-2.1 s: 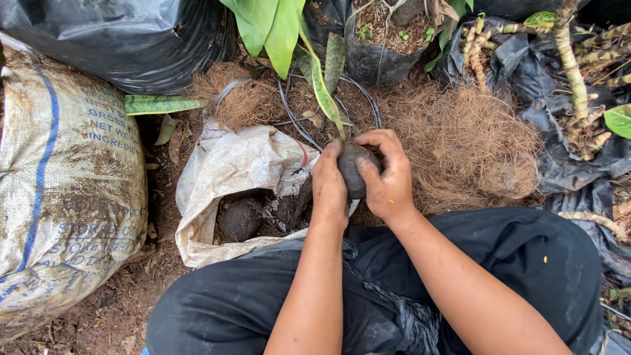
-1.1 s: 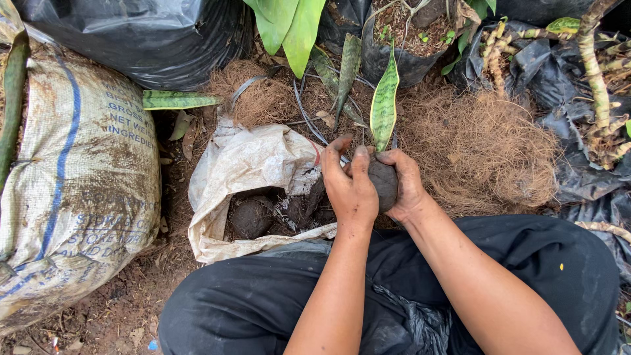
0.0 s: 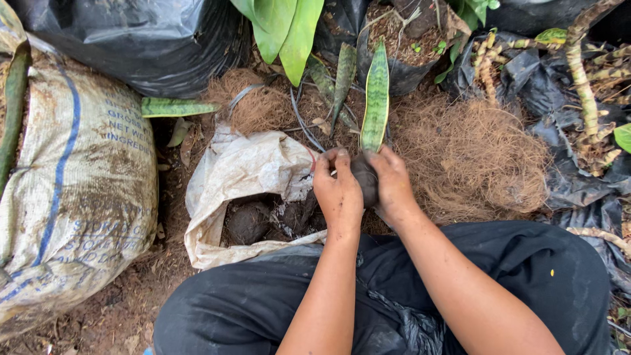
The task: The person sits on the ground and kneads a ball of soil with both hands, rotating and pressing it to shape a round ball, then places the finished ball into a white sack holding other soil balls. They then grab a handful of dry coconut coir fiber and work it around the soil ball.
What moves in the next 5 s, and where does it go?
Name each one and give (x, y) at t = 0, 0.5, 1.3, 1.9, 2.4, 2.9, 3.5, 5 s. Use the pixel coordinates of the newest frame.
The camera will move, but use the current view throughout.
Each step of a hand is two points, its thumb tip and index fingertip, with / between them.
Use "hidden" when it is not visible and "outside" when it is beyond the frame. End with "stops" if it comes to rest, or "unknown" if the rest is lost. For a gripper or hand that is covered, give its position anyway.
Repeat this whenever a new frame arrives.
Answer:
soil ball with snake plant leaf: (362, 180) (365, 183) (365, 182) (363, 185) (358, 181) (369, 184) (381, 175) (374, 181)
left hand: (342, 155)/(344, 154) (343, 149)/(341, 150) (334, 147)/(337, 150) (328, 161)/(332, 160) (372, 168)/(351, 156) (357, 150)/(359, 156) (365, 152)/(367, 151) (356, 154)/(362, 150)
right hand: (370, 153)/(363, 149) (381, 153)/(364, 155) (372, 152)/(351, 152) (370, 158)/(351, 162) (360, 159)/(348, 167) (427, 138)/(404, 135) (378, 173)/(385, 156) (384, 149)/(372, 151)

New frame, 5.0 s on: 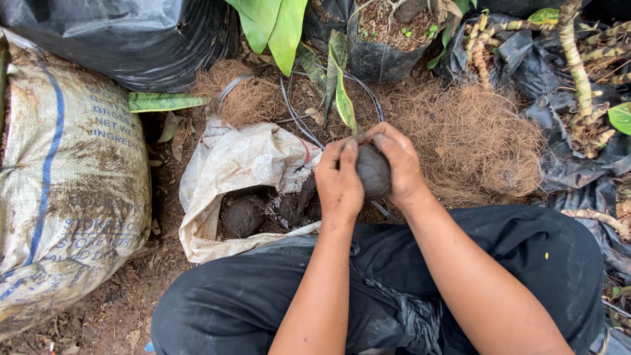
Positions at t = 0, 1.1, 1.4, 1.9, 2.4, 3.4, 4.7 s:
soil ball with snake plant leaf: (370, 171) (355, 169) (349, 182) (360, 165) (369, 168) (369, 156) (364, 161)
left hand: (350, 145)/(357, 140) (350, 148)/(347, 142) (326, 151)/(330, 146) (334, 140)/(346, 134) (354, 148)/(359, 153) (356, 147)/(352, 126) (350, 143)/(354, 129)
right hand: (379, 138)/(367, 141) (358, 151)/(345, 155) (345, 161)/(333, 165) (375, 130)/(362, 134) (366, 166)/(374, 143) (369, 158)/(379, 134) (371, 147)/(369, 132)

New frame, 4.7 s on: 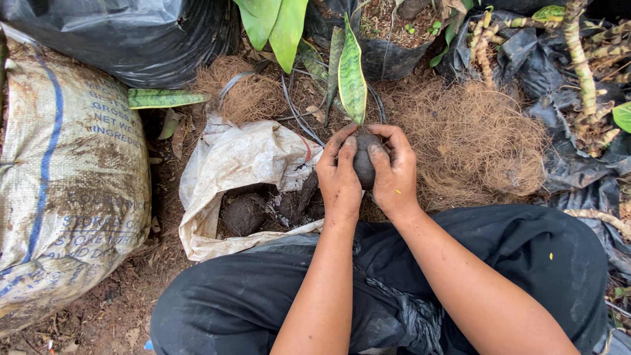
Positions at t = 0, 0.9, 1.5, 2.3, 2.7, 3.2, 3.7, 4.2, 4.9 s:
soil ball with snake plant leaf: (365, 160) (364, 157) (362, 161) (374, 172) (360, 166) (364, 173) (374, 165) (356, 166) (366, 175)
left hand: (351, 142)/(355, 128) (351, 142)/(355, 128) (347, 143)/(349, 136) (393, 169)/(381, 164) (348, 146)/(345, 143) (369, 153)/(365, 154) (388, 152)/(379, 151) (342, 141)/(342, 144) (379, 162)/(371, 159)
right hand: (372, 146)/(370, 130) (372, 144)/(370, 130) (373, 142)/(366, 131) (381, 143)/(362, 150) (374, 147)/(361, 136) (371, 148)/(358, 157) (387, 133)/(351, 150) (370, 142)/(354, 146) (368, 143)/(357, 153)

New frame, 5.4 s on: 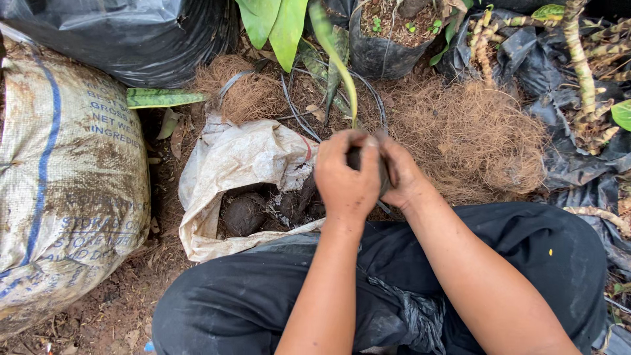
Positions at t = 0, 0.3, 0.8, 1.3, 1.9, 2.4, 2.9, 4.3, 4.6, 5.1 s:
soil ball with snake plant leaf: (365, 165) (363, 173) (362, 166) (376, 167) (372, 167) (368, 162) (365, 160) (362, 174) (371, 170) (370, 179)
left hand: (368, 143)/(362, 139) (367, 152)/(363, 155) (347, 141)/(348, 141) (363, 138)/(370, 142) (350, 143)/(365, 147) (338, 135)/(356, 138) (353, 141)/(357, 137) (347, 149)/(345, 154) (365, 147)/(363, 146) (372, 173)/(366, 164)
right hand: (380, 130)/(357, 140) (370, 138)/(361, 148) (389, 131)/(374, 123) (381, 159)/(379, 144) (365, 165)/(373, 150) (366, 161)/(376, 140) (373, 157)/(372, 139) (382, 138)/(365, 149) (379, 124)/(357, 135) (366, 141)/(351, 157)

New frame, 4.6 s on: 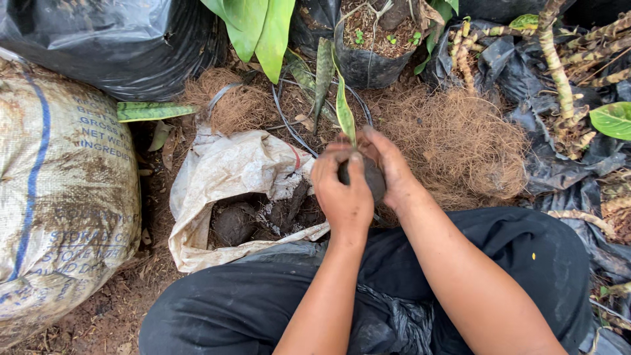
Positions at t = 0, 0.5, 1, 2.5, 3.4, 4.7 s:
soil ball with snake plant leaf: (362, 177) (360, 186) (360, 183) (363, 175) (357, 179) (347, 170)
left hand: (354, 154)/(352, 153) (360, 180)/(356, 171) (370, 167)/(365, 165) (376, 167)/(367, 166) (370, 164)/(362, 165) (352, 154)/(328, 139)
right hand: (369, 131)/(348, 142) (356, 148)/(342, 163) (356, 147)/(339, 154) (358, 143)/(343, 148) (352, 144)/(330, 162) (361, 147)/(341, 150)

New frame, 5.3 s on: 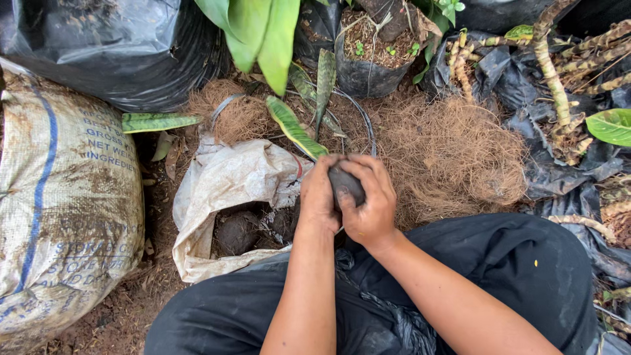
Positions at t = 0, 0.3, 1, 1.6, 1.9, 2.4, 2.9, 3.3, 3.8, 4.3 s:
soil ball with snake plant leaf: (346, 185) (361, 183) (366, 174) (355, 177) (353, 186) (355, 179) (345, 189) (356, 179) (348, 185) (358, 187)
left hand: (330, 158)/(340, 158) (347, 158)/(359, 158) (349, 155)/(358, 154) (369, 166)/(347, 148) (351, 171)/(347, 166) (347, 161)/(342, 154) (337, 172)/(338, 170) (362, 163)/(356, 157) (333, 157)/(334, 153) (353, 157)/(357, 157)
right hand: (341, 186)/(348, 165) (355, 179)/(363, 169) (362, 171)/(367, 154) (364, 153)/(351, 154) (356, 159)/(343, 168) (364, 147)/(348, 154) (346, 159)/(336, 167) (367, 150)/(354, 152) (348, 160)/(338, 165) (358, 181)/(365, 162)

